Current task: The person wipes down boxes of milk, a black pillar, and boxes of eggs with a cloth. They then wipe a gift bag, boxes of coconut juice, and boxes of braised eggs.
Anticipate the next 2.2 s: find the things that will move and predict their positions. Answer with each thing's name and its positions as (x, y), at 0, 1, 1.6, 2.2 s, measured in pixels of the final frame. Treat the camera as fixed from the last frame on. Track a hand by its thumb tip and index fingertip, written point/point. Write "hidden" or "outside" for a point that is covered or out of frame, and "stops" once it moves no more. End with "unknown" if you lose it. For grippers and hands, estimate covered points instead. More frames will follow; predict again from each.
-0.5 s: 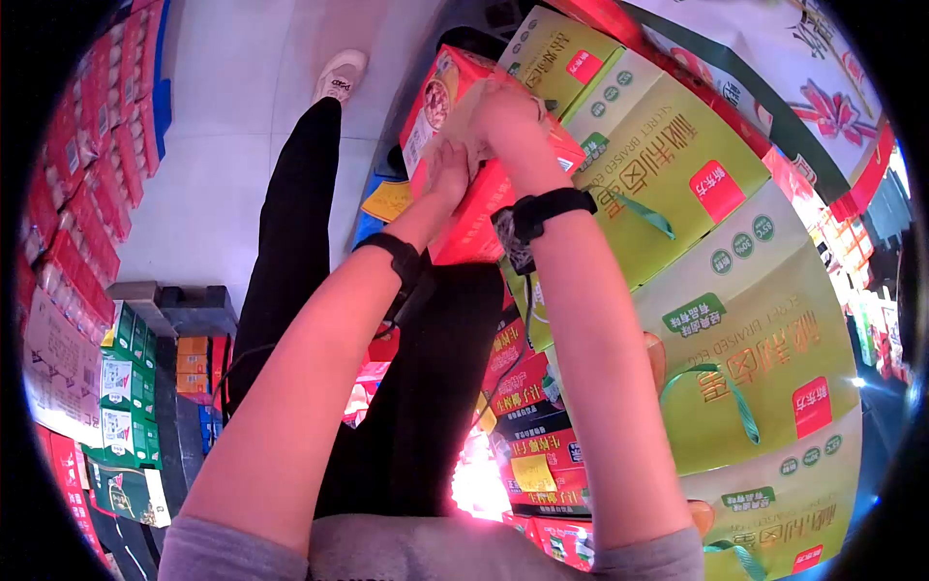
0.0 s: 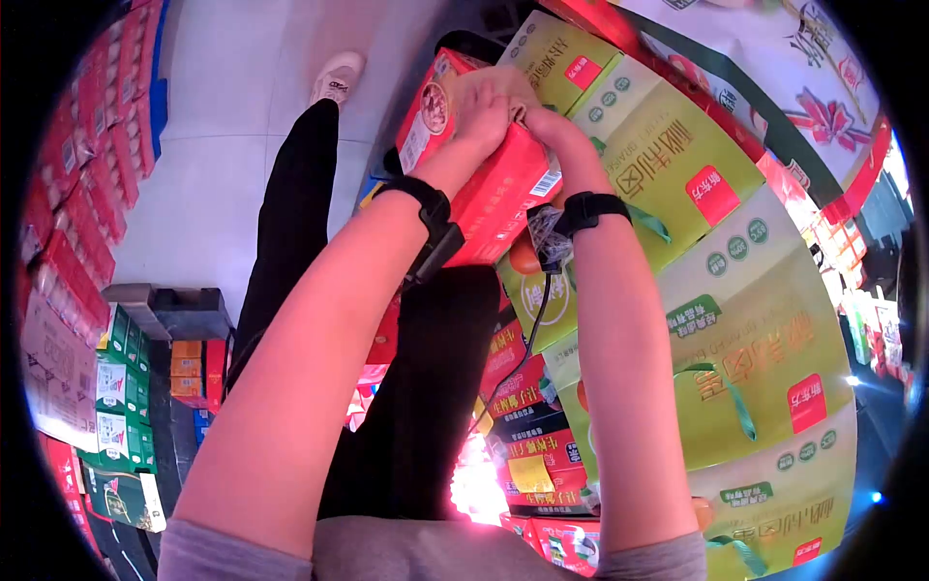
beige cleaning cloth: (493, 90) (498, 158) (491, 176) (500, 216)
left hand: (509, 100)/(499, 79) (450, 218)/(451, 197) (497, 170)/(480, 143) (503, 201)/(483, 155)
right hand: (509, 95)/(507, 93) (475, 213)/(504, 185) (518, 184)/(557, 183) (544, 203)/(539, 192)

